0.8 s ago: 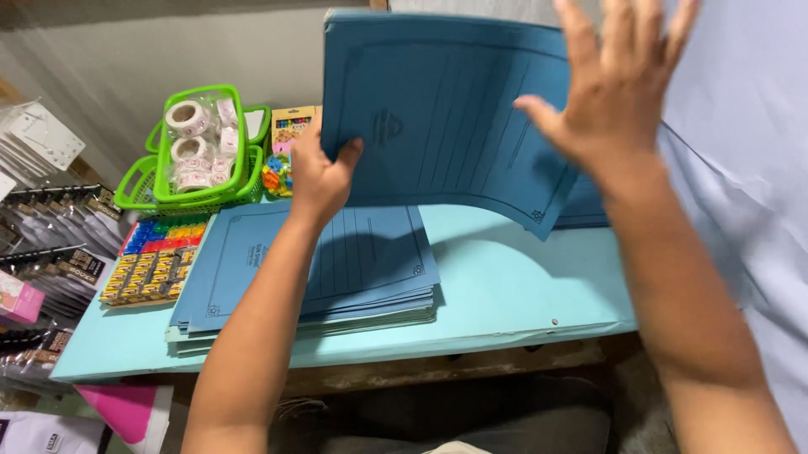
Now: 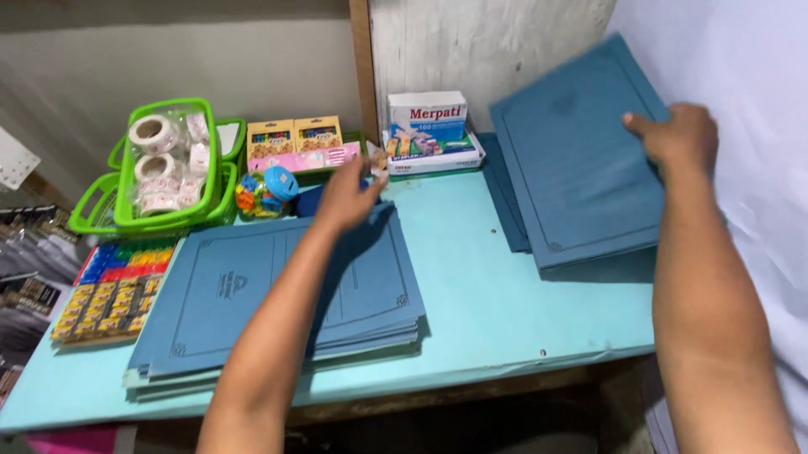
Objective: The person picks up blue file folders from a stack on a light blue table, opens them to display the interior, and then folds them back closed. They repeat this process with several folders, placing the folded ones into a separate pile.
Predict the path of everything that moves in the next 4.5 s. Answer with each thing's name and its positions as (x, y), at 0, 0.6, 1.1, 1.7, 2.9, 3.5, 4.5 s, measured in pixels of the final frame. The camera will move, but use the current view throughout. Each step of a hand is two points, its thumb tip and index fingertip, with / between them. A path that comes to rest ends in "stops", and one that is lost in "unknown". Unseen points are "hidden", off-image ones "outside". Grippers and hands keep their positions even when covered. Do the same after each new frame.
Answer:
blue file folder: (586, 154) (566, 176) (530, 172) stops
bunch of blue file folders: (288, 285) (288, 285) (293, 273) (273, 274) (281, 269) stops
left hand: (384, 180)/(373, 164) (400, 209)/(388, 202) (394, 199)/(382, 193) (318, 157)/(329, 178) (335, 164)/(342, 185) (331, 166)/(343, 183) (337, 174)/(358, 185)
right hand: (619, 119)/(651, 130) (583, 151)/(609, 162) (449, 175)/(449, 174) (388, 212)/(389, 197) (384, 216)/(372, 198) (397, 196)/(394, 174) (388, 203)/(386, 169)

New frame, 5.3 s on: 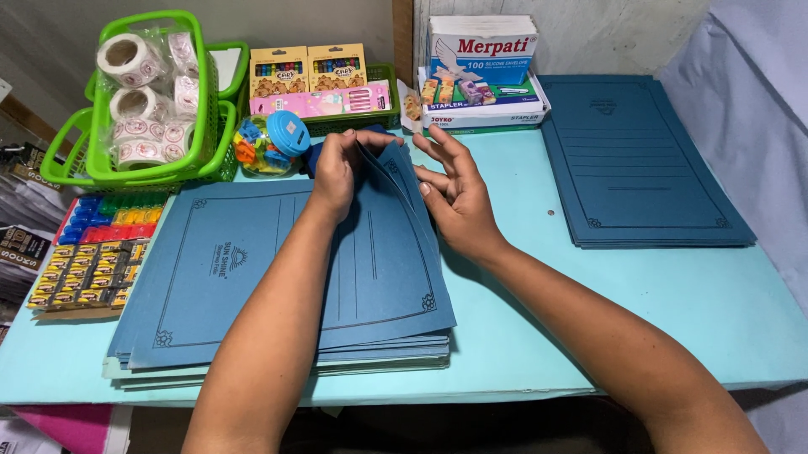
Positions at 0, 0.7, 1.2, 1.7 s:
left hand: (348, 129)/(398, 140) (343, 127)/(383, 140) (343, 128)/(383, 143) (359, 137)/(387, 152)
right hand: (422, 185)/(431, 127) (416, 191)/(425, 135) (414, 193)/(420, 143) (418, 192)/(414, 146)

